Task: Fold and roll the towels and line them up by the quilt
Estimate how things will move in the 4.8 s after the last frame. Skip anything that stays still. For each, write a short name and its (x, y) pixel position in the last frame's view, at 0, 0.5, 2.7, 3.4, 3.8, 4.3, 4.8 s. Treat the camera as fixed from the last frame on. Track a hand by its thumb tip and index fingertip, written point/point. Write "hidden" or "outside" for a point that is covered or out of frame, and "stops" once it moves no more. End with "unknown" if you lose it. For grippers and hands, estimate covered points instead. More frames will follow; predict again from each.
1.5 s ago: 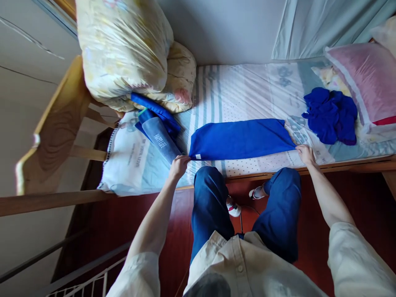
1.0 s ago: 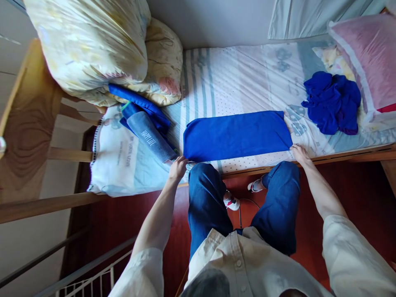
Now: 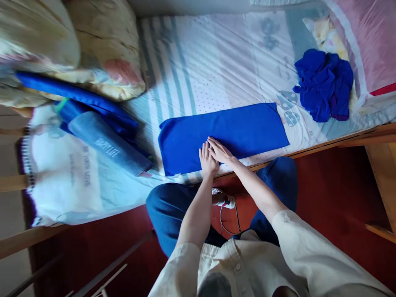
blue rectangular towel: (223, 136) (223, 136) (223, 136) (223, 136) (233, 127) (205, 131) (205, 131)
left hand: (215, 152)/(212, 142) (214, 153)/(211, 143) (221, 138)/(225, 129) (156, 139)/(160, 133) (158, 125)/(158, 121) (191, 133)/(187, 124) (212, 146)/(209, 136)
right hand: (211, 146)/(204, 137) (222, 145)/(213, 137) (221, 149)/(219, 141) (219, 152)/(218, 142) stops

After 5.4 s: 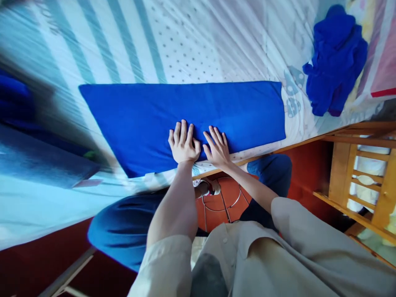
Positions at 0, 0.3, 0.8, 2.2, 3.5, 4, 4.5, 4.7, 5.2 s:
blue rectangular towel: (193, 120) (193, 120) (193, 120) (193, 120) (217, 125) (216, 125) (235, 144) (243, 173) (351, 241)
left hand: (200, 140)/(193, 123) (200, 140)/(193, 123) (200, 140)/(193, 123) (198, 139)/(193, 123) (215, 101)/(216, 87) (212, 87)/(209, 84) (217, 84)/(217, 74) (230, 94)/(228, 89) unknown
right hand: (203, 145)/(200, 130) (211, 119)/(208, 104) (267, 92)/(271, 80) (262, 124)/(263, 112) (221, 152)/(217, 154) (222, 153)/(217, 154) (244, 168)/(240, 170) (268, 177)/(261, 178) outside

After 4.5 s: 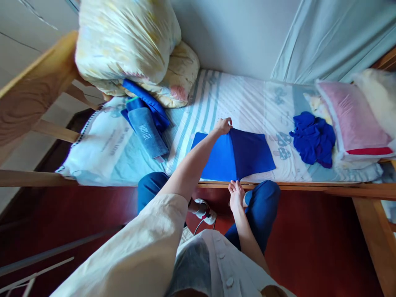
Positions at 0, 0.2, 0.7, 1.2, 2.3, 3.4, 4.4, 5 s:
blue rectangular towel: (233, 154) (231, 161) (249, 146) (229, 148) (224, 132) (226, 154) stops
left hand: (232, 129)/(233, 125) (232, 127)/(232, 125) (216, 96)/(212, 89) (142, 97)/(146, 85) (183, 109)/(179, 103) (197, 172)/(196, 167) (205, 161)/(198, 159) (207, 139)/(204, 138)
right hand: (237, 179)/(234, 182) (250, 181)/(248, 188) (303, 159)/(299, 158) (311, 142)/(310, 137) (260, 130)/(264, 124) (246, 178)/(248, 176) (239, 169)/(247, 170) (242, 140)/(245, 142)

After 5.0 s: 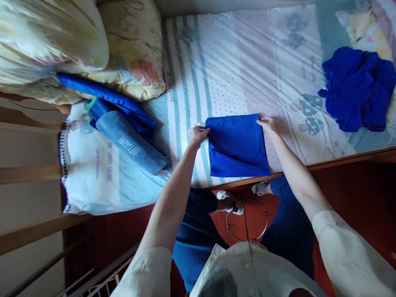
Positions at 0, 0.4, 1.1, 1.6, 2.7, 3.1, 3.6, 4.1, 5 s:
left hand: (210, 129)/(206, 128) (207, 118)/(205, 118) (214, 170)/(208, 168) (215, 172)/(208, 169) (229, 140)/(223, 130) (215, 115)/(214, 116) (228, 131)/(224, 121) (220, 149)/(214, 138) unknown
right hand: (254, 120)/(259, 120) (255, 114)/(257, 116) (257, 143)/(263, 139) (262, 170)/(267, 158) (237, 140)/(239, 125) (246, 126)/(247, 114) (248, 125)/(251, 113) (248, 145)/(249, 131) (267, 172)/(270, 171)

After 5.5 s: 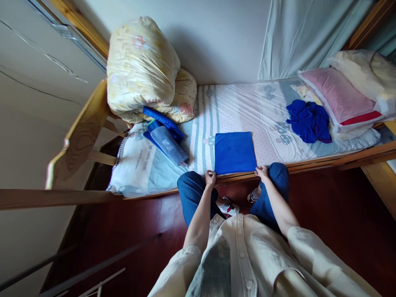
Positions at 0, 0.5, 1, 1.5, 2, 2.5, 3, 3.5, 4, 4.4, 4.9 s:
right hand: (254, 167)/(259, 167) (257, 167)/(256, 166) (256, 166)/(255, 163) (255, 161)/(255, 160) (255, 161)/(255, 163) (256, 161)/(255, 162) (254, 160)/(255, 162) (254, 161)/(255, 162) (253, 167)/(249, 160) stops

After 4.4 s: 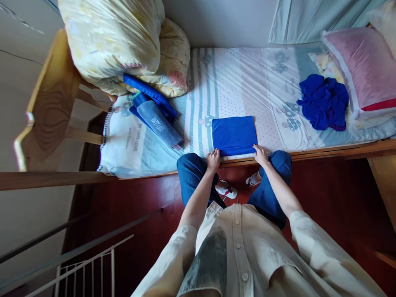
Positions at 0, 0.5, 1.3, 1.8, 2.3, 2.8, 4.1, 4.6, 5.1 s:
left hand: (217, 156)/(220, 149) (219, 155)/(220, 155) (215, 152)/(214, 150) (214, 148)/(213, 151) (213, 152)/(213, 155) (212, 152)/(214, 154) (218, 160)/(218, 150) (216, 156)/(219, 153) (214, 156)/(216, 151)
right hand: (255, 152)/(250, 145) (257, 152)/(252, 148) (255, 147)/(255, 145) (254, 145)/(256, 146) (254, 147)/(256, 151) (254, 146)/(255, 150) (252, 154)/(251, 146) (257, 151)/(252, 147) (257, 152)/(254, 148)

